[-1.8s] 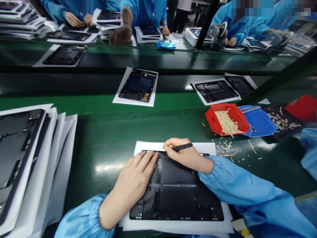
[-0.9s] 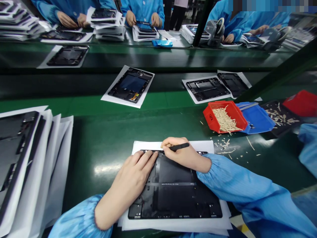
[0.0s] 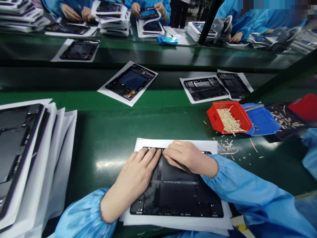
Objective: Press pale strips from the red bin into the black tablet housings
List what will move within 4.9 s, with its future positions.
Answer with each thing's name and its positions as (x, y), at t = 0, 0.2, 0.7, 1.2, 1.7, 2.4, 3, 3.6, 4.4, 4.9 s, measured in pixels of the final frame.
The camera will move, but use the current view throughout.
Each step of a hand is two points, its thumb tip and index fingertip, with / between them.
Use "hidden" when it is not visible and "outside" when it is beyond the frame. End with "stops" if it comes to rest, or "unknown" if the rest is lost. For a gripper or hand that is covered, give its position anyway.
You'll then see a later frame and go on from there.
black tweezers: (179, 164) (182, 152) (182, 160) (187, 147) (186, 148) (187, 151) (185, 156) (188, 155) (182, 162) (181, 158)
right hand: (169, 156)/(166, 158) (170, 149)/(168, 152) (171, 154)/(169, 157) (172, 149)/(169, 151) (173, 148)/(169, 150) (174, 149)/(169, 151) (172, 154)/(168, 154) (174, 151)/(172, 153) (169, 158)/(165, 157) (168, 156)/(163, 157)

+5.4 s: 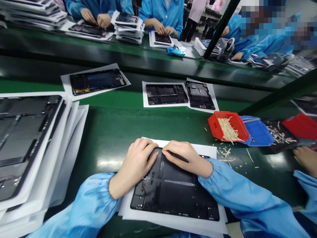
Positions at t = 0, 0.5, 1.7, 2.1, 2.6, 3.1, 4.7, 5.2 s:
black tweezers: (176, 156) (180, 153) (189, 151) (243, 144) (256, 139) (261, 147) (272, 146) (273, 139)
black tablet housing on white sheet: (166, 94) (166, 94) (166, 94) (166, 94) (145, 89) (159, 68) hidden hidden
left hand: (156, 152)/(159, 146) (157, 150)/(158, 149) (159, 150)/(156, 150) (155, 121)/(154, 119) (126, 85)/(121, 83) (130, 92)/(126, 83) unknown
right hand: (167, 154)/(164, 155) (168, 151)/(166, 154) (171, 151)/(169, 155) (218, 137)/(213, 138) (244, 132)/(241, 131) (242, 138)/(231, 135) (268, 144)/(256, 141) (243, 133)/(244, 130)

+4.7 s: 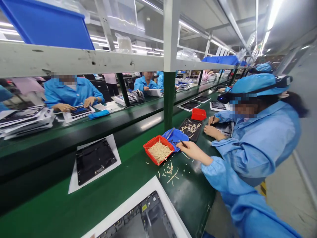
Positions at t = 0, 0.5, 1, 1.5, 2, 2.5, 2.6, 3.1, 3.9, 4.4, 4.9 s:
black tweezers: (184, 145) (183, 139) (182, 134) (180, 156) (180, 158) (177, 162) (174, 165) (167, 150) (164, 164) (167, 153) (169, 152)
thin pale strip: hidden hidden hidden (172, 163) (173, 166) (166, 158) (165, 157) (155, 155) (156, 156) (155, 157) (160, 157)
right hand: (181, 146)/(177, 147) (174, 144)/(174, 141) (178, 137)/(178, 139) (173, 164)/(174, 165) (175, 163)/(177, 163) (173, 160)/(170, 158) (172, 161)/(167, 161) (162, 150)/(163, 152) (162, 158)/(157, 159) (163, 154)/(161, 156) (161, 155)/(160, 157)

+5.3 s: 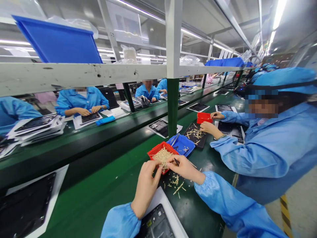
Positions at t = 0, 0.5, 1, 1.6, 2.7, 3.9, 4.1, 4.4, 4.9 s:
black tweezers: (176, 161) (176, 168) (194, 149) (182, 158) outside (116, 233) outside stops
thin pale strip: (163, 165) (165, 164) (161, 151) (155, 166) outside hidden hidden hidden hidden
left hand: (162, 168)/(164, 166) (165, 165)/(167, 167) (161, 153)/(162, 153) (154, 169)/(156, 165) outside outside outside outside outside
right hand: (167, 164)/(166, 167) (169, 166)/(167, 168) (182, 148)/(181, 150) (170, 158)/(168, 162) outside outside outside stops

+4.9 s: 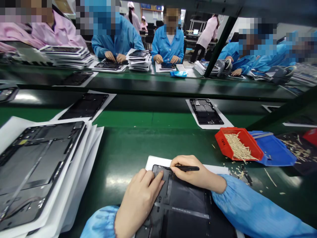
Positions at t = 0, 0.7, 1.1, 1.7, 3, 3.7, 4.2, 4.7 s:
black tweezers: (187, 168) (185, 172) (183, 178) (196, 174) (194, 170) (192, 179) (194, 178) (198, 176)
left hand: (160, 183)/(162, 172) (160, 183)/(164, 169) (158, 182)/(165, 169) (159, 184)/(167, 171) (158, 185)/(169, 170) (160, 183)/(172, 169) stops
right hand: (175, 169)/(171, 171) (173, 171)/(170, 173) (173, 175)/(169, 176) (181, 169)/(180, 174) (181, 167)/(177, 168) (182, 175)/(176, 175) (182, 174)/(176, 173) (184, 171)/(183, 176)

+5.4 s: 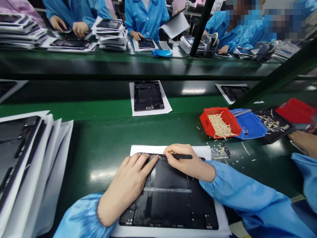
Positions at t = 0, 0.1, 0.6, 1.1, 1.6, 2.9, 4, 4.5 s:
black tweezers: (181, 156) (180, 157) (179, 163) (178, 163) (181, 164) (169, 160) (177, 162) (251, 131)
left hand: (144, 170)/(158, 157) (144, 169)/(158, 156) (145, 169)/(158, 156) (147, 169)/(155, 157) (147, 169)/(155, 157) (149, 160)/(153, 154) (148, 157)/(151, 154) (150, 158)/(151, 151)
right hand: (169, 153)/(165, 157) (168, 154)/(165, 158) (169, 159)/(164, 160) (167, 161)/(162, 162) (169, 160)/(167, 163) (157, 158)/(155, 161) (160, 163)/(154, 163) (235, 124)/(229, 125)

